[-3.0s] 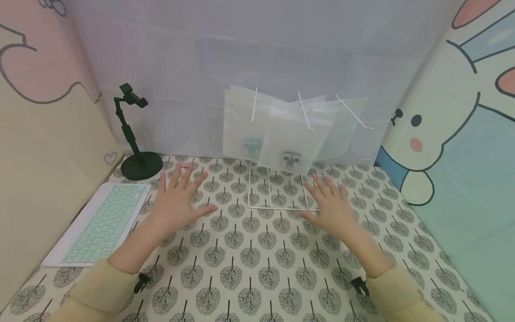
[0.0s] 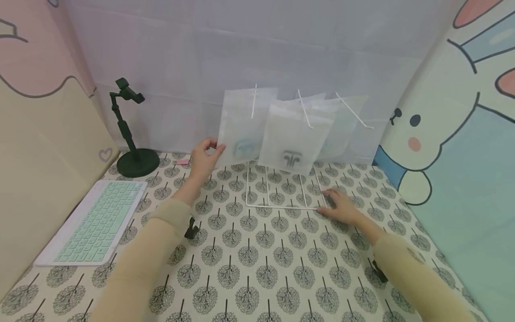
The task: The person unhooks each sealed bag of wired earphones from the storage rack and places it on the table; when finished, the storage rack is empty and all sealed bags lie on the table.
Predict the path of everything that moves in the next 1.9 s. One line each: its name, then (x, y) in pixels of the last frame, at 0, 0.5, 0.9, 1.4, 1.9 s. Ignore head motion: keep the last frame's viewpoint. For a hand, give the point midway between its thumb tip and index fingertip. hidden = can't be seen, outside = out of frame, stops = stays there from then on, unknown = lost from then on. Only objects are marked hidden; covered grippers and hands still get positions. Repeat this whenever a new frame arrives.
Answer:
sealed bag of teal earphones: (242, 127) (240, 128) (235, 127) (230, 126) (226, 127)
left hand: (222, 145) (219, 145) (211, 144) (206, 139) (201, 138)

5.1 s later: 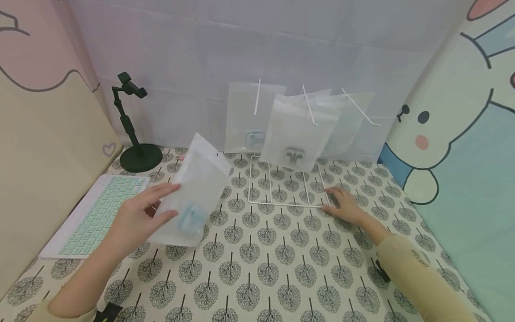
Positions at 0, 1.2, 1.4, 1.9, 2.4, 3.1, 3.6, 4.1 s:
sealed bag of teal earphones: (192, 194) (171, 199) (172, 197) (174, 197) (177, 194) stops
left hand: (177, 199) (148, 198) (149, 196) (153, 200) (158, 198) (159, 197) (164, 178) (193, 146)

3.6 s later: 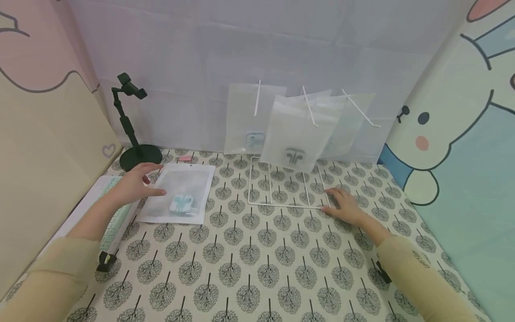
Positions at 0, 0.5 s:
left hand: (163, 180) (193, 148)

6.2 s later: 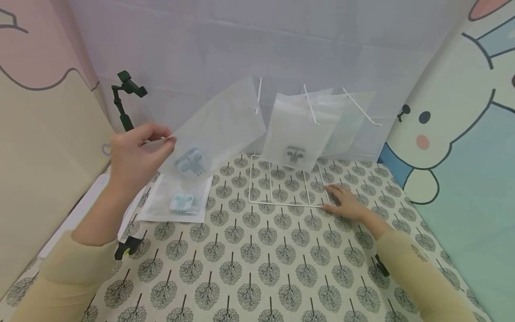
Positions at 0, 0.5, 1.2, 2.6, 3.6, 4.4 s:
sealed bag of light blue earphones: (215, 131) (214, 140) (215, 145) (189, 205) (173, 256) (164, 268)
left hand: (169, 139) (164, 148) (161, 152) (167, 210) (152, 250) (143, 270)

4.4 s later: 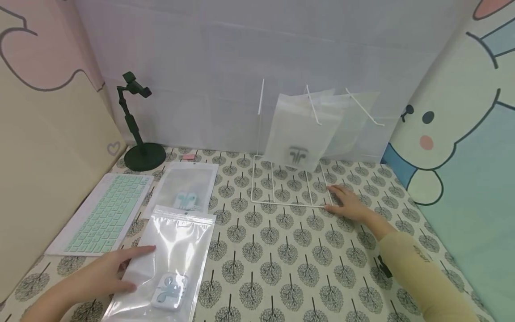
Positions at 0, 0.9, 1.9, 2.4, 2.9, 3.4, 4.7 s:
sealed bag of light blue earphones: (167, 265) (156, 274) (170, 272) stops
left hand: (146, 268) (134, 280) (159, 222) (215, 181) (254, 153) (268, 143) (268, 155)

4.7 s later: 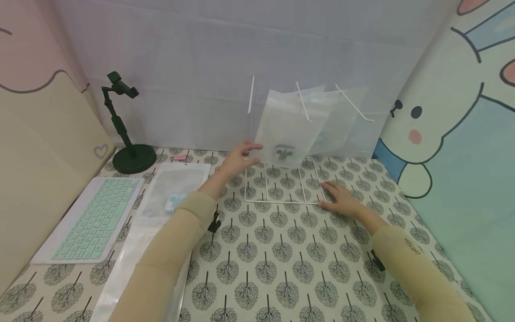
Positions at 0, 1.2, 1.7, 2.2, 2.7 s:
sealed bag of black earphones: (290, 133) (273, 127) (267, 127) (264, 128) (261, 130)
left hand: (260, 153) (241, 147) (233, 142) (228, 140) (224, 138)

